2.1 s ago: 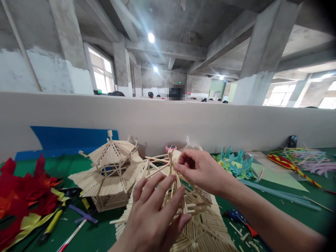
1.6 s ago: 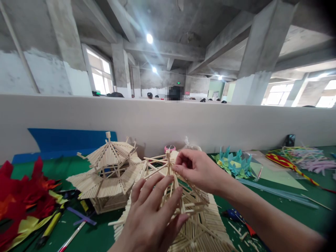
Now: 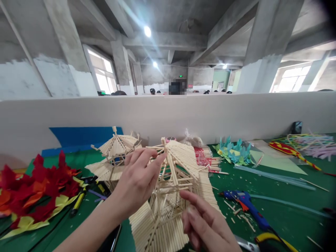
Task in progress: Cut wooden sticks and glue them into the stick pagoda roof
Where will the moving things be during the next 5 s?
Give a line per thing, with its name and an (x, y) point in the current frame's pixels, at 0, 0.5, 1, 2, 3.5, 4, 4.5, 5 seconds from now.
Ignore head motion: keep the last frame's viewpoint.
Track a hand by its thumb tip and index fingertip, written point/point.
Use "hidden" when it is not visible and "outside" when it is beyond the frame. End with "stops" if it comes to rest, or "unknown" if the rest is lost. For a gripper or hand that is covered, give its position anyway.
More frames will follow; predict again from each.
left hand: (155, 166)/(167, 156) (160, 165)/(172, 155) (161, 165)/(171, 157) (162, 165)/(171, 159) (162, 164)/(171, 157) (154, 162)/(165, 153) (162, 164)/(172, 158) (170, 182)/(176, 172)
right hand: (188, 210)/(179, 195) (185, 203)/(179, 180) (188, 185)/(182, 177) (174, 165)/(175, 174) (174, 164)/(175, 174) (181, 167)/(177, 174) (176, 168)/(175, 175) (207, 170)/(202, 170)

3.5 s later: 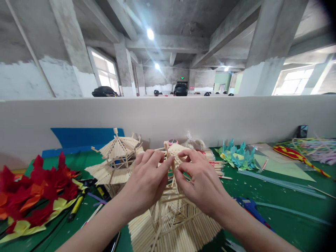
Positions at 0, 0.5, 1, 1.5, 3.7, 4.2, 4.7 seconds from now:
left hand: (165, 169)/(174, 161) (156, 167)/(168, 157) (165, 169)/(175, 163) (174, 189)/(180, 178) unknown
right hand: (178, 170)/(179, 180) (185, 173)/(181, 180) (180, 173)/(179, 182) (214, 177)/(208, 177) unknown

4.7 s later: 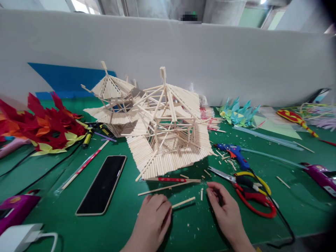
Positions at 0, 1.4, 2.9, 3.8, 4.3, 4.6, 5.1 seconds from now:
wooden stick: (181, 204) (199, 166) (179, 125) (177, 124) stops
left hand: (170, 208)/(175, 213) (211, 165)/(211, 181) (165, 119)/(173, 106) stops
right hand: (209, 192)/(207, 187) (212, 178)/(212, 173) (183, 125)/(177, 119) (183, 128)/(176, 120) (182, 128)/(175, 120) (182, 129)/(174, 120) (179, 130)/(173, 122)

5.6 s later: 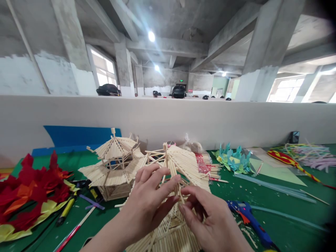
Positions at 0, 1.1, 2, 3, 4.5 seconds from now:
wooden stick: (180, 194) (182, 199) (182, 198) (184, 203) hidden
left hand: (171, 192)/(180, 181) (172, 193)/(180, 180) (171, 194)/(180, 181) (169, 197)/(182, 182) outside
right hand: (186, 208)/(179, 196) (189, 223)/(186, 219) (188, 223)/(185, 220) (181, 195)/(179, 200) outside

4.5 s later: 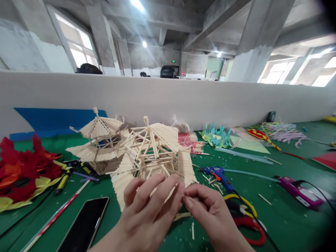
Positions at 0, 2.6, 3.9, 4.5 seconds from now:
wooden stick: hidden (181, 233) (227, 241) (217, 216)
scissors with red and yellow handles: (237, 211) (230, 223) (229, 235) (219, 235)
left hand: (174, 203)/(182, 189) (181, 237)/(183, 248) (220, 242)/(227, 245) (217, 226)/(222, 225)
right hand: (182, 198)/(181, 207) (253, 219)/(244, 216) outside/(235, 230) outside/(227, 237)

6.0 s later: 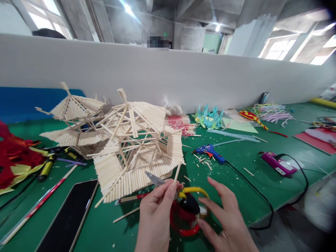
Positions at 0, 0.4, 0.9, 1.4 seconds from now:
wooden stick: (176, 178) (185, 177) (176, 185) (180, 190)
scissors with red and yellow handles: (184, 202) (189, 197) (218, 191) (208, 214)
left hand: (178, 185)/(179, 185) (185, 185)/(187, 183) (175, 193)/(177, 193) (177, 199)/(179, 198)
right hand: (206, 217)/(203, 206) (194, 214)/(196, 193) (213, 207)/(212, 185) (215, 236)/(207, 203)

